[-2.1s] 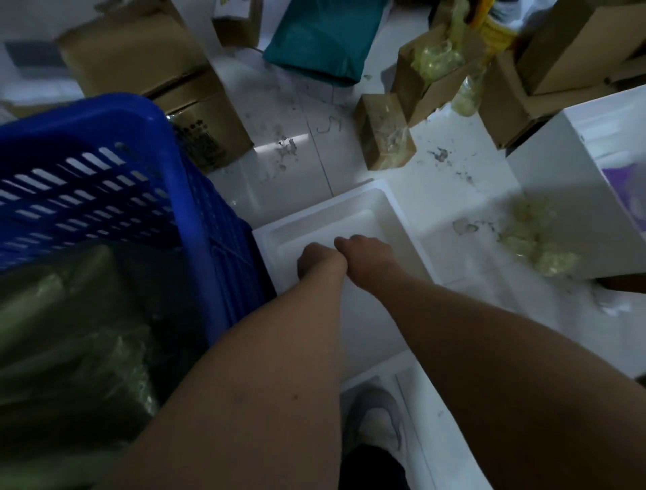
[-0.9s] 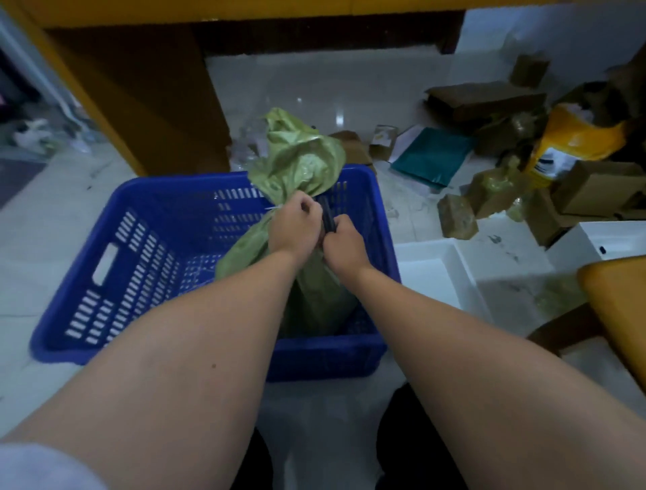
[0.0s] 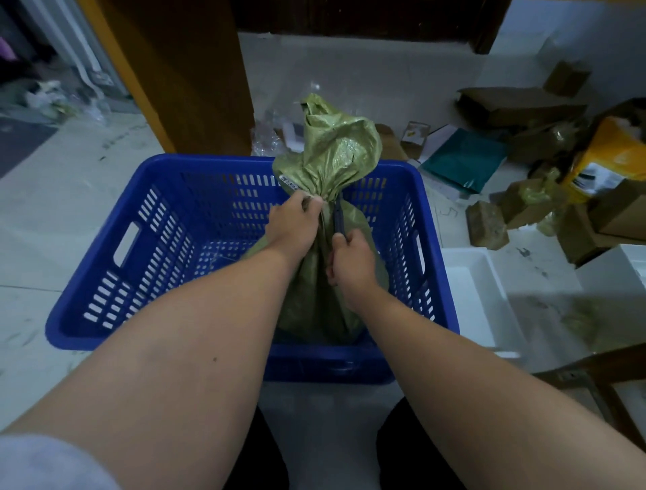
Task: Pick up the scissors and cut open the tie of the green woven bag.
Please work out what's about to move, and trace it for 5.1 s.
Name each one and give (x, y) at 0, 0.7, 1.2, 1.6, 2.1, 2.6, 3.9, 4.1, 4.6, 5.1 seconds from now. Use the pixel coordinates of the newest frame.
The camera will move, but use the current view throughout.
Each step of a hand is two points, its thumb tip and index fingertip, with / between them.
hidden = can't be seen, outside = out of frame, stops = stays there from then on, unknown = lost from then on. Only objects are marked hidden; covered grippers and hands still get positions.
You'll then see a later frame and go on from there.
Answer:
green woven bag: (318, 237) (315, 239) (316, 240) (313, 240) (311, 252) (310, 265) (311, 276) (309, 274) (310, 274) (314, 271)
black cutting tool: (338, 219) (321, 235) (320, 232) (319, 235) (316, 233) (313, 229) (325, 259) (323, 258) (327, 259) (313, 232)
white zip tie: (311, 197) (295, 209) (292, 213) (292, 212) (292, 207) (291, 209) (281, 208) (280, 207) (286, 205) (280, 214)
left hand: (316, 195)/(316, 205) (308, 211)/(316, 222) (307, 214)/(307, 231) (306, 213)/(313, 229) (304, 210)/(307, 234) (295, 206)/(303, 229) (289, 211)/(295, 229) (286, 209)/(295, 226) (289, 206)/(294, 225) (282, 214)/(289, 229)
right hand: (339, 235)/(335, 244) (324, 246)/(315, 250) (326, 246)/(318, 254) (326, 249)/(316, 257) (321, 242)/(311, 245) (320, 238)/(309, 244) (312, 227)/(311, 230) (310, 224)/(308, 229) (312, 229)/(309, 229) (321, 241)/(317, 245)

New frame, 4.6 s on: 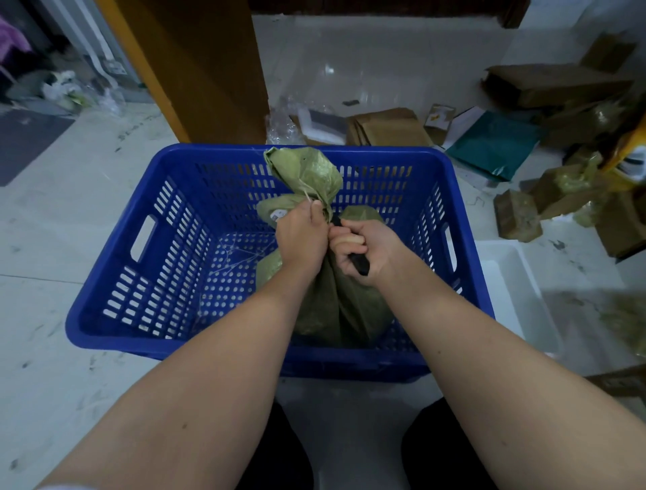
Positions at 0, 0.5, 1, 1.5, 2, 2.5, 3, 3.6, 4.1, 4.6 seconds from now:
green woven bag: (328, 268) (334, 265) (334, 260) (334, 261) (338, 267) (342, 264) (337, 257) (340, 248) (340, 256) (339, 262)
black cutting tool: (353, 257) (338, 227) (342, 221) (344, 221) (365, 251) (353, 244) (348, 245) (365, 222) (367, 203) (375, 205)
white zip tie: (308, 197) (301, 207) (304, 201) (304, 202) (312, 203) (316, 198) (304, 203) (314, 212) (310, 205) hidden
left hand: (311, 198)/(316, 219) (303, 207)/(310, 222) (310, 201)/(319, 214) (308, 202)/(319, 215) (318, 205)/(326, 225) (320, 201)/(336, 215) (315, 198)/(332, 217) (312, 211)/(323, 221) (324, 213)/(338, 230) (307, 227)/(282, 223)
right hand: (336, 223)/(334, 224) (347, 236)/(342, 241) (346, 232)/(345, 244) (348, 234)/(346, 244) (343, 216)/(341, 220) (352, 216)/(356, 220) (342, 209)/(338, 220) (360, 232)/(361, 196) (337, 215)/(361, 199) (348, 224)/(360, 200)

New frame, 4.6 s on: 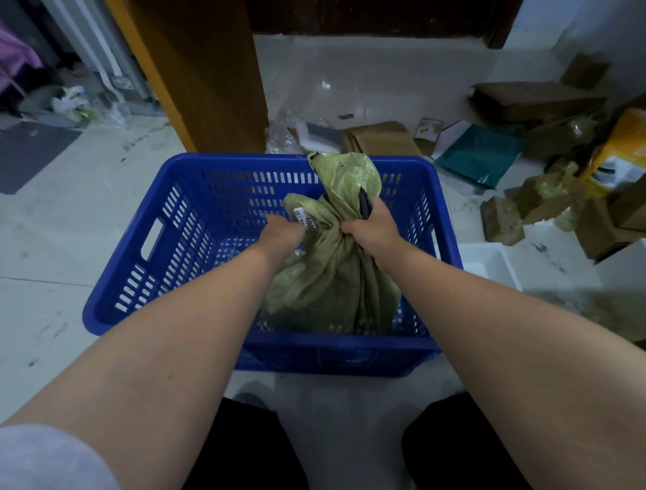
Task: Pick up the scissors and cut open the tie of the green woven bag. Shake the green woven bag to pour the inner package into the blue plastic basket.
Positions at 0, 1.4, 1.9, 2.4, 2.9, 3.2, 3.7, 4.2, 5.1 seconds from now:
green woven bag: (333, 258) (331, 234) (318, 229) (326, 242) (331, 228) (329, 222) (326, 234) (316, 230) (341, 239)
black cutting tool: (364, 206) (400, 211) (379, 153) (385, 158) (418, 213) (418, 200) (419, 201) (386, 230) (395, 194)
left hand: (304, 226)/(281, 224) (311, 150)/(317, 159) (245, 164)/(199, 165) (354, 182)/(351, 186) (279, 152)/(290, 145) (276, 167)/(287, 164) (274, 183)/(279, 180) (271, 184)/(272, 185) (343, 168)/(337, 177)
right hand: (341, 222)/(352, 202) (366, 230)/(376, 207) (365, 172)/(369, 176) (358, 172)/(359, 173) (384, 187)/(390, 196) (393, 191)/(396, 196) (395, 197)/(403, 208) (382, 191)/(386, 194) (370, 178)/(386, 179)

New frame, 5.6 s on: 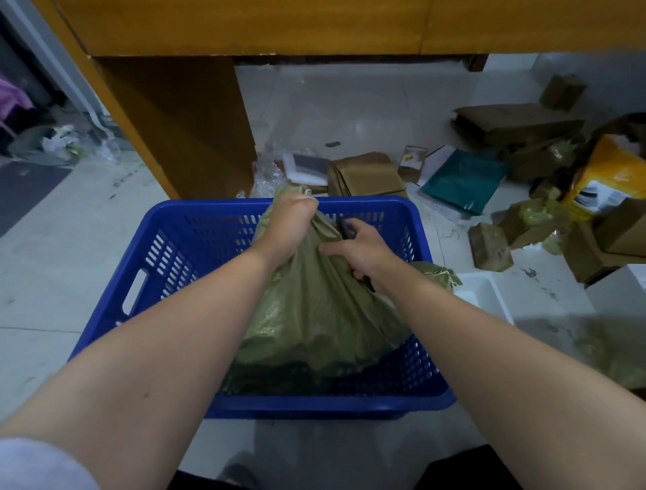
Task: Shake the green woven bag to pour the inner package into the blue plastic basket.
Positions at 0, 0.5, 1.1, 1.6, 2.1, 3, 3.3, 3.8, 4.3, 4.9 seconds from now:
green woven bag: (313, 298) (309, 286) (313, 260) (312, 266) (290, 252) (304, 237) (306, 213) (344, 171) (322, 111) (338, 40)
black cutting tool: (351, 237) (357, 204) (371, 189) (341, 182) (344, 198) (362, 126) (375, 87) outside outside (375, 77)
left hand: (309, 210)/(305, 211) (286, 207)/(270, 158) (299, 151)/(307, 154) (349, 238)/(345, 212) (286, 215)/(298, 207) (327, 168)/(328, 160) (307, 135)/(315, 131) (313, 62)/(322, 56) outside (353, 178)/(307, 133)
right hand: (318, 244)/(327, 231) (334, 217)/(340, 214) (351, 206)/(344, 205) (320, 171)/(317, 169) (321, 209)/(327, 208) (331, 129)/(342, 121) (341, 98)/(352, 88) (374, 18)/outside outside outside

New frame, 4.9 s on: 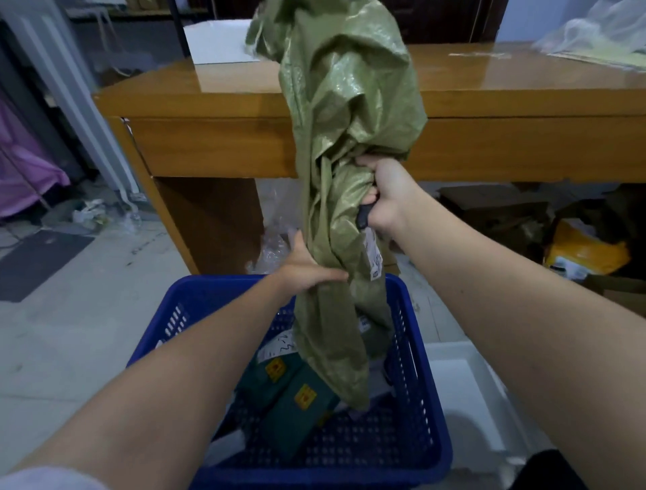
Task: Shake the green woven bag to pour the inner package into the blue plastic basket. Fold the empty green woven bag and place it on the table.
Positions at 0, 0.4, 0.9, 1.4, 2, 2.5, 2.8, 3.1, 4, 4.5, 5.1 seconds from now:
green woven bag: (338, 187) (344, 184) (347, 194) (338, 225) (315, 250) (318, 253) (313, 250) (314, 252) (307, 240) (316, 241) (327, 254)
black cutting tool: (363, 215) (363, 229) (384, 260) (436, 235) (344, 237) (337, 232) (328, 233) (347, 229) (361, 256) (369, 254) (372, 254)
left hand: (349, 276)/(314, 236) (287, 205)/(295, 192) (268, 207)/(277, 195) (280, 237)/(283, 208) (281, 241)/(283, 230) (298, 242)/(299, 228) (278, 233)/(282, 231) (280, 239)/(278, 232) (262, 211)/(288, 212) (293, 222)/(310, 227) (299, 215)/(312, 221)
right hand: (349, 167)/(364, 172) (361, 194)/(369, 198) (376, 217)/(381, 227) (398, 234)/(429, 227) (326, 265)/(343, 223) (354, 246)/(345, 245) (350, 246)/(340, 233) (355, 244)/(350, 237) (323, 262)/(370, 232) (334, 272)/(343, 260) (346, 281)/(347, 254)

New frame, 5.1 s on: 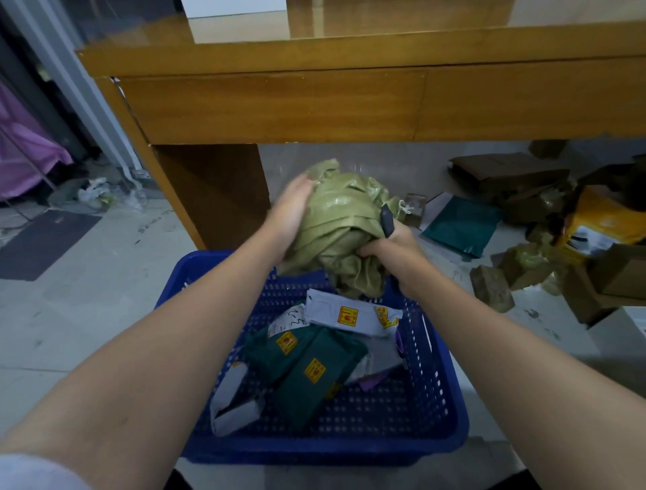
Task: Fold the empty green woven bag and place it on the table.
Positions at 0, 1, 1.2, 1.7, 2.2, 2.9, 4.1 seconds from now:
green woven bag: (338, 222) (347, 230) (348, 219) (343, 223) (356, 209) (411, 84) outside
black cutting tool: (387, 221) (401, 217) (403, 232) (389, 227) (403, 220) (471, 135) outside
left hand: (307, 180)/(322, 187) (333, 229)/(337, 234) (327, 223)/(340, 232) (343, 240)/(327, 245) (348, 226)/(315, 227) (368, 138)/(331, 122) outside
right hand: (359, 251)/(360, 222) (371, 223)/(388, 217) (359, 222)/(374, 243) (347, 239)/(366, 245) (360, 228)/(373, 236) (421, 121)/(430, 139) outside

